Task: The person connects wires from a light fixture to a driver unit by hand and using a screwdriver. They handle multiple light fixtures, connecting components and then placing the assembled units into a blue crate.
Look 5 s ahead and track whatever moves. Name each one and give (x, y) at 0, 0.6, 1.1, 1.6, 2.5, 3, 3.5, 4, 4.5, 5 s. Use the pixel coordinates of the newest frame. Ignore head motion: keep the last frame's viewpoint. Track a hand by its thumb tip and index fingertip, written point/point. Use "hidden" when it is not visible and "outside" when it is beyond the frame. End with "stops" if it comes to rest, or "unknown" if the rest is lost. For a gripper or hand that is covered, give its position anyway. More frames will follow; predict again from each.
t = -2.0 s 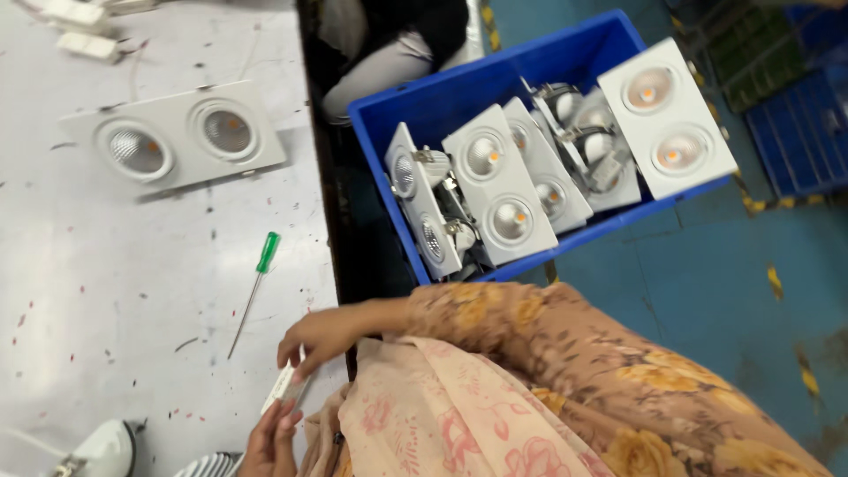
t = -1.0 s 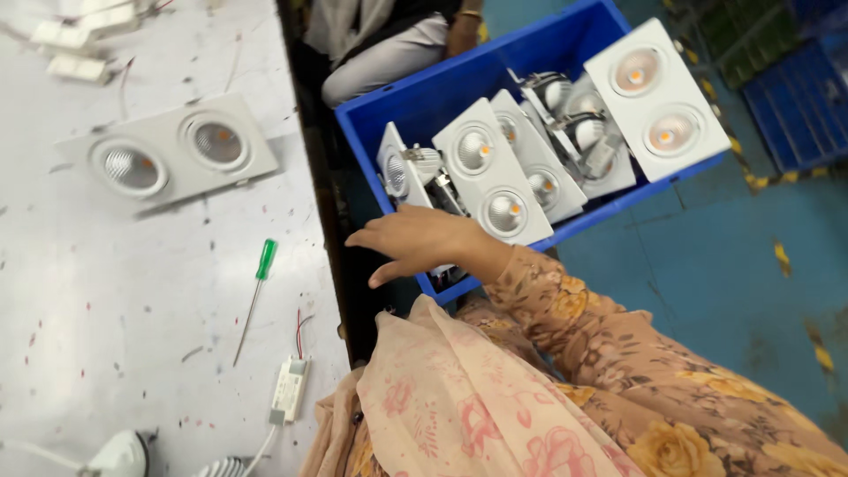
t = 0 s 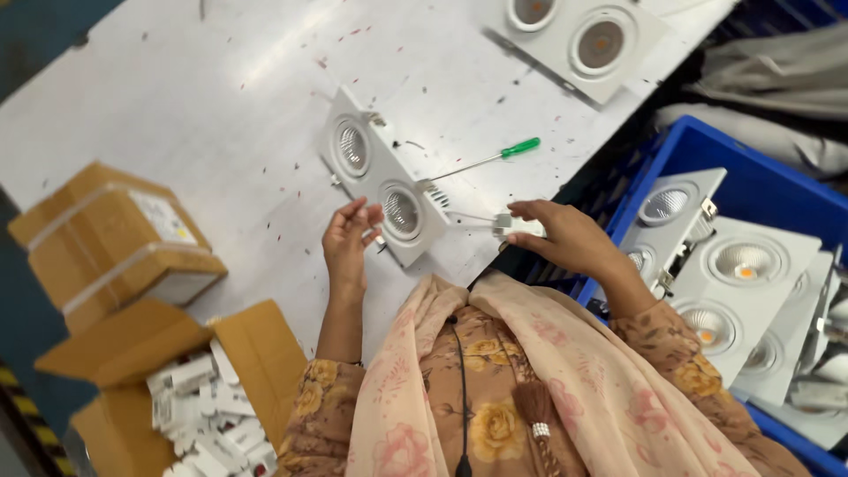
white twin-spotlight fixture: (378, 179) (402, 174) (460, 142) (718, 103) (416, 167) (360, 180) (330, 226) (343, 218) (330, 246) (302, 250)
white LED driver with white cable: (519, 227) (520, 241) (520, 255) (489, 261) (445, 271) (338, 307) stops
white LED driver with red and black leads: hidden hidden hidden hidden hidden hidden outside outside outside (531, 143)
left hand: (363, 215)/(365, 206) (431, 286)/(426, 285) (445, 287)/(439, 288) (435, 278)/(433, 280) (339, 232)/(340, 212) (301, 241)/(271, 231) (397, 224)/(379, 191) (373, 220)/(368, 195) (371, 240)/(368, 217) (374, 222)/(363, 201)
right hand: (509, 238)/(512, 208) (410, 163)/(431, 162) (511, 132)/(499, 137) (775, 131)/(757, 110) (426, 178)/(423, 173) (392, 195)/(384, 198) outside outside outside (604, 105)/(591, 106)

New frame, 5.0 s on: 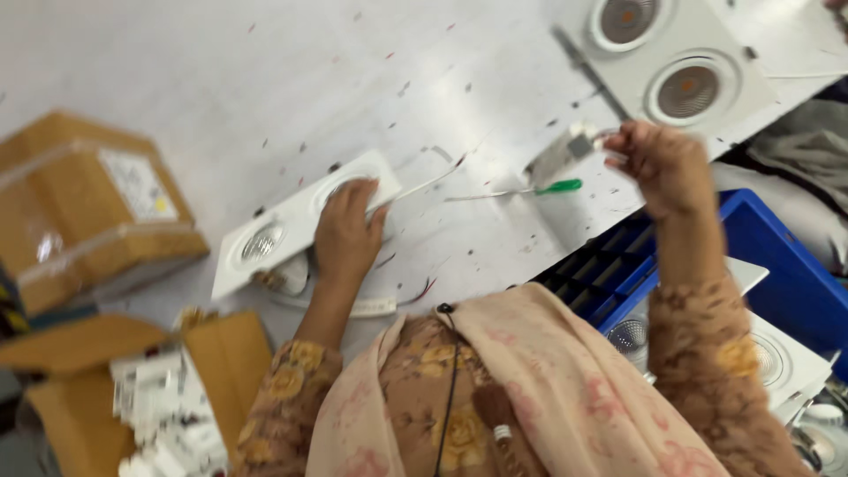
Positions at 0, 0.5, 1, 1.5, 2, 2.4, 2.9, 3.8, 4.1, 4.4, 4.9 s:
white LED driver with red and black leads: (560, 155) (471, 216) (468, 206) stops
left hand: (383, 208)/(376, 183) (442, 194)/(433, 170) (448, 238)/(453, 233) (464, 254)/(460, 248) (460, 247)/(462, 243) (456, 257)/(457, 257) (458, 268)/(455, 264) (452, 271)/(448, 267) (450, 272)/(445, 269) (452, 269)/(450, 264) (450, 275)/(448, 270)
right hand: (644, 131)/(631, 129) (531, 225)/(536, 217) (482, 237)/(481, 229) (473, 251)/(471, 250) (497, 247)/(500, 246) (460, 265)/(468, 253) (467, 268)/(472, 266) (461, 276)/(466, 265) (459, 277)/(465, 274) (460, 263)/(456, 273) (471, 280)/(478, 276)

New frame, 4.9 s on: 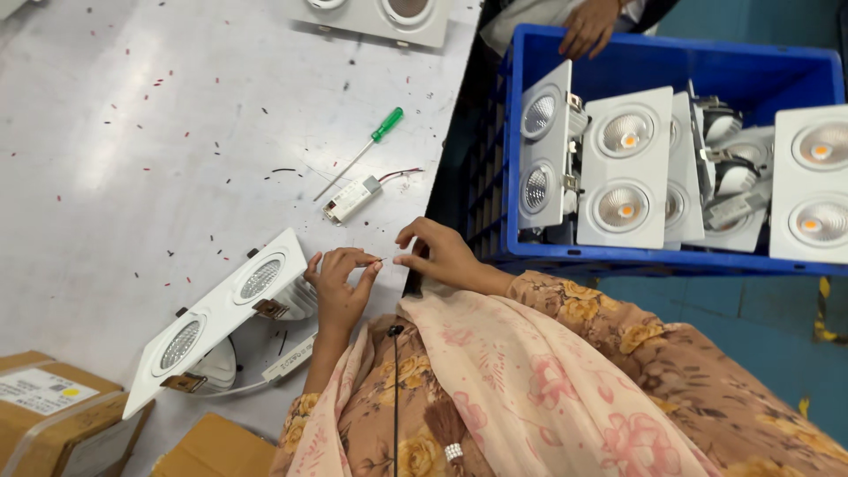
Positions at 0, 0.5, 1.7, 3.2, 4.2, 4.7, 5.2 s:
left hand: (379, 266)/(375, 264) (381, 269)/(377, 270) (379, 275)/(375, 275) (370, 276)/(364, 276) (377, 282)/(376, 281) (383, 281)/(378, 280) (378, 284)/(372, 284)
right hand: (399, 257)/(403, 248) (386, 268)/(389, 262) (385, 274)/(384, 268) (381, 268)/(388, 267) (387, 280)/(385, 273) (388, 275)/(392, 270) (396, 267)/(400, 274)

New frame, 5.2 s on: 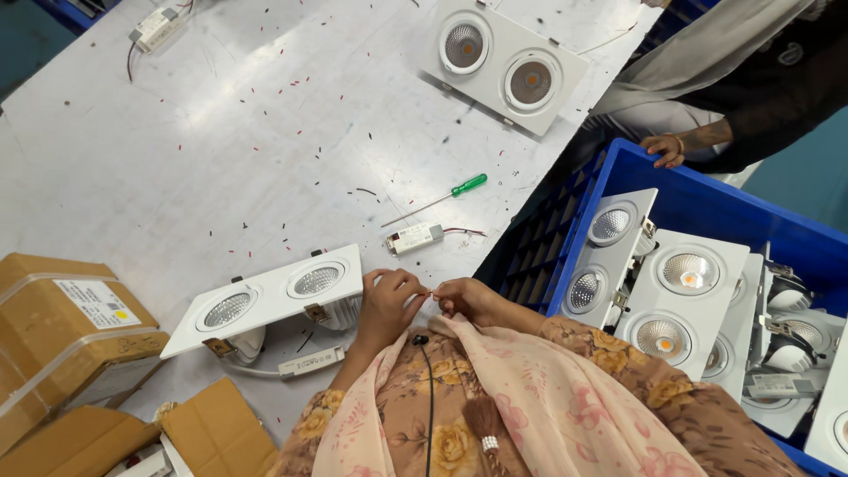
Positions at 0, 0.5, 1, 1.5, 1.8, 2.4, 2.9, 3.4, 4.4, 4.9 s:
right hand: (437, 291)/(439, 299) (434, 296)/(433, 289) (442, 287)/(442, 291) (447, 288)/(447, 291) (432, 300)/(430, 288) (426, 294)/(433, 299) (428, 292)/(431, 301) (436, 275)/(431, 270) (430, 281)/(437, 278) (438, 288)/(441, 294)

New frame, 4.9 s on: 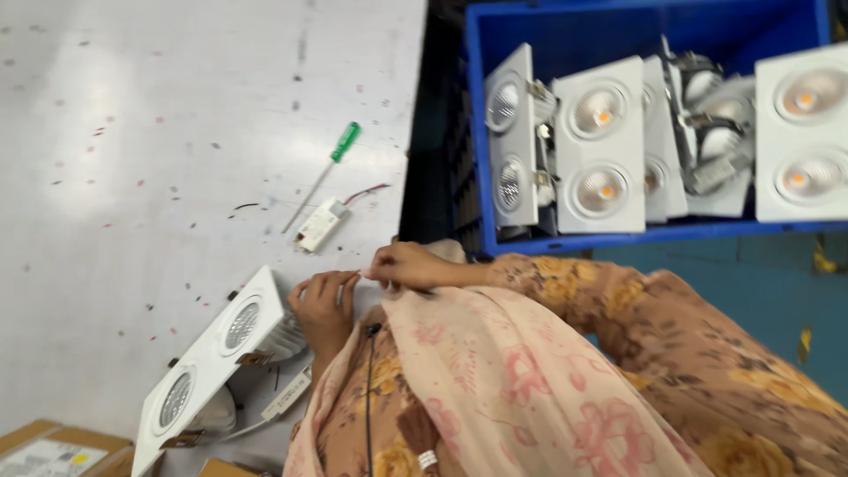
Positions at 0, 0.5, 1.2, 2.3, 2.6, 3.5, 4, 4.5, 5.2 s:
right hand: (369, 275)/(376, 277) (362, 278)/(360, 272) (367, 274)/(376, 277) (359, 287)/(359, 281) (360, 281)/(362, 275) (370, 291)/(373, 298) (358, 291)/(353, 283) (359, 290)/(362, 284) (364, 280)/(371, 286)

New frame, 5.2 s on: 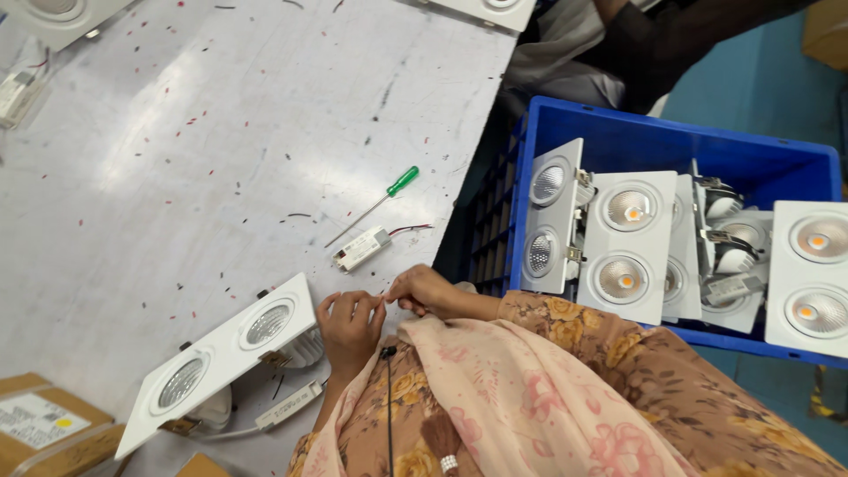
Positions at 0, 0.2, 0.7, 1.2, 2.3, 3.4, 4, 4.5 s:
right hand: (388, 294)/(392, 302) (387, 294)/(391, 313) (390, 293)/(375, 295) (381, 307)/(382, 298) (393, 301)/(397, 307) (377, 305)/(379, 296) (384, 296)/(385, 302) (390, 299)/(394, 302)

